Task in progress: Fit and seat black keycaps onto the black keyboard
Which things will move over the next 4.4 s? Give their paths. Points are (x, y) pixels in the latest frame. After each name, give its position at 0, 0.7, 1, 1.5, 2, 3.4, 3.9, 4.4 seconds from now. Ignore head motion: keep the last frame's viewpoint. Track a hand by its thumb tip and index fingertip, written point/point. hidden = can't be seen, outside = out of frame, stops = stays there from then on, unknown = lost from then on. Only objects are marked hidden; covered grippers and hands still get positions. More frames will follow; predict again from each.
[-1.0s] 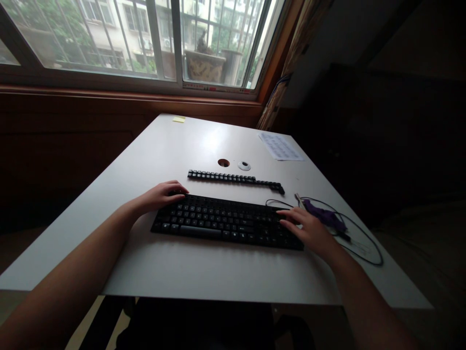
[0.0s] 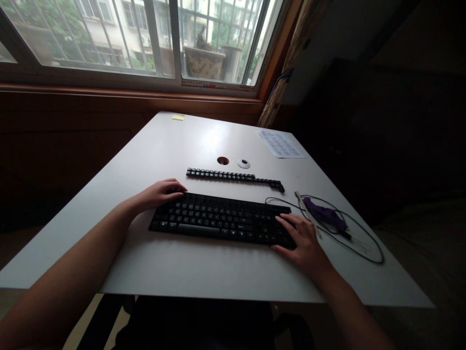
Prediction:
small black keycap: (273, 186) (273, 186) (273, 186) (273, 186) (273, 186) (270, 192) (281, 198) (285, 216)
right hand: (274, 243)/(278, 218) (275, 243)/(279, 218) (275, 243)/(280, 216) (275, 243)/(278, 218) (285, 202)/(285, 184) (271, 195)/(267, 193) (283, 200)/(282, 199) (290, 220)/(287, 216)

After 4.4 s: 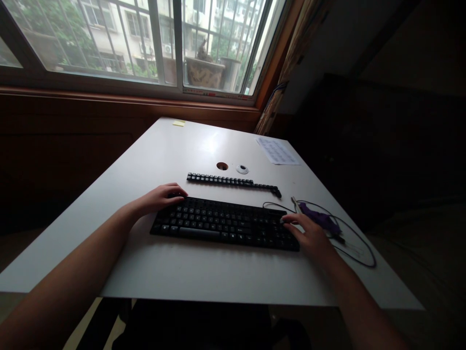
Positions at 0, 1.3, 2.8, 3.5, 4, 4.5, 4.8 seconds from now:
right hand: (287, 225)/(284, 220) (278, 249)/(281, 223) (278, 247)/(284, 223) stops

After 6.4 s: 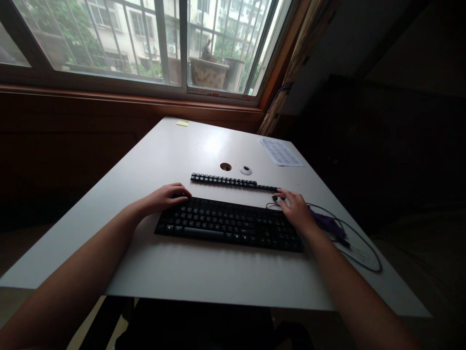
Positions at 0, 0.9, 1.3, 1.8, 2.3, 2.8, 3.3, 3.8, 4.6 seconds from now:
small black keycap: (275, 198) (288, 212) (290, 224) (289, 225) hidden hidden hidden hidden hidden
right hand: (281, 199)/(277, 191) (288, 216)/(287, 212) (293, 227)/(291, 224) (291, 230)/(289, 225) (288, 251)/(290, 227) (288, 251)/(291, 227) (292, 246)/(291, 227) (294, 229)/(293, 226) (295, 230)/(291, 229)

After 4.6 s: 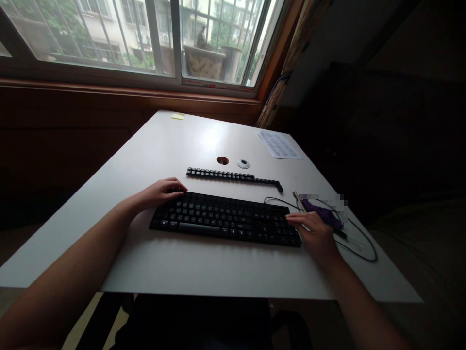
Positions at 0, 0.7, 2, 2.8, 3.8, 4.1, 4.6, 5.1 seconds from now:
long black keycap: (280, 189) (280, 189) (280, 189) (280, 189) (280, 189) (281, 189) (289, 198) (291, 198)
right hand: (292, 223)/(288, 221) (284, 247)/(290, 220) (295, 237)/(299, 217) (296, 236)/(291, 220) (292, 195)/(285, 186) (284, 195)/(277, 186) (292, 202)/(287, 199) (292, 203)/(290, 202)

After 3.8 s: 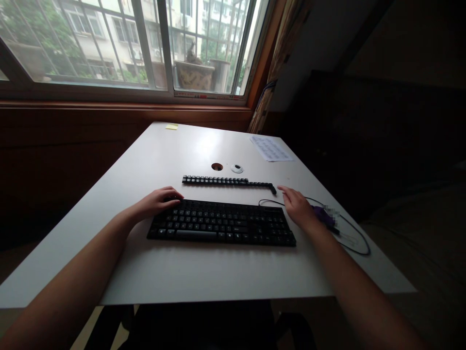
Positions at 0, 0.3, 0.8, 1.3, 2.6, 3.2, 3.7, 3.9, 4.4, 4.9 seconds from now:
long black keycap: (274, 191) (274, 191) (281, 199) (284, 199) (289, 223) stops
right hand: (284, 195)/(277, 188) (277, 196)/(270, 188) (285, 202)/(280, 200) (285, 203)/(283, 202) (291, 228)/(290, 224) (293, 229)/(291, 227) (292, 230)/(288, 228) (292, 233)/(287, 229) (287, 246)/(290, 221) (287, 246)/(291, 221)

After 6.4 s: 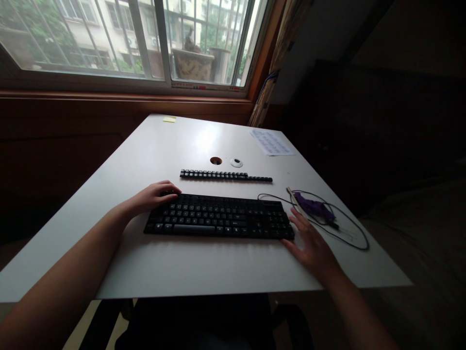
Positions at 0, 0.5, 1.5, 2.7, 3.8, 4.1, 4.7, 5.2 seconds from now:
small black keycap: (182, 175) (182, 175) (182, 175) (182, 175) (182, 175) (182, 174) (174, 182) (172, 184)
left hand: (178, 196)/(181, 196) (178, 196)/(180, 196) (177, 196)/(180, 195) (177, 196)/(181, 196) (176, 179)/(179, 177) (177, 178)/(183, 175) (171, 183)/(175, 183) (172, 184)/(171, 185)
right hand: (285, 239)/(289, 217) (285, 238)/(288, 217) (286, 239)/(288, 217) (271, 233)/(273, 212) stops

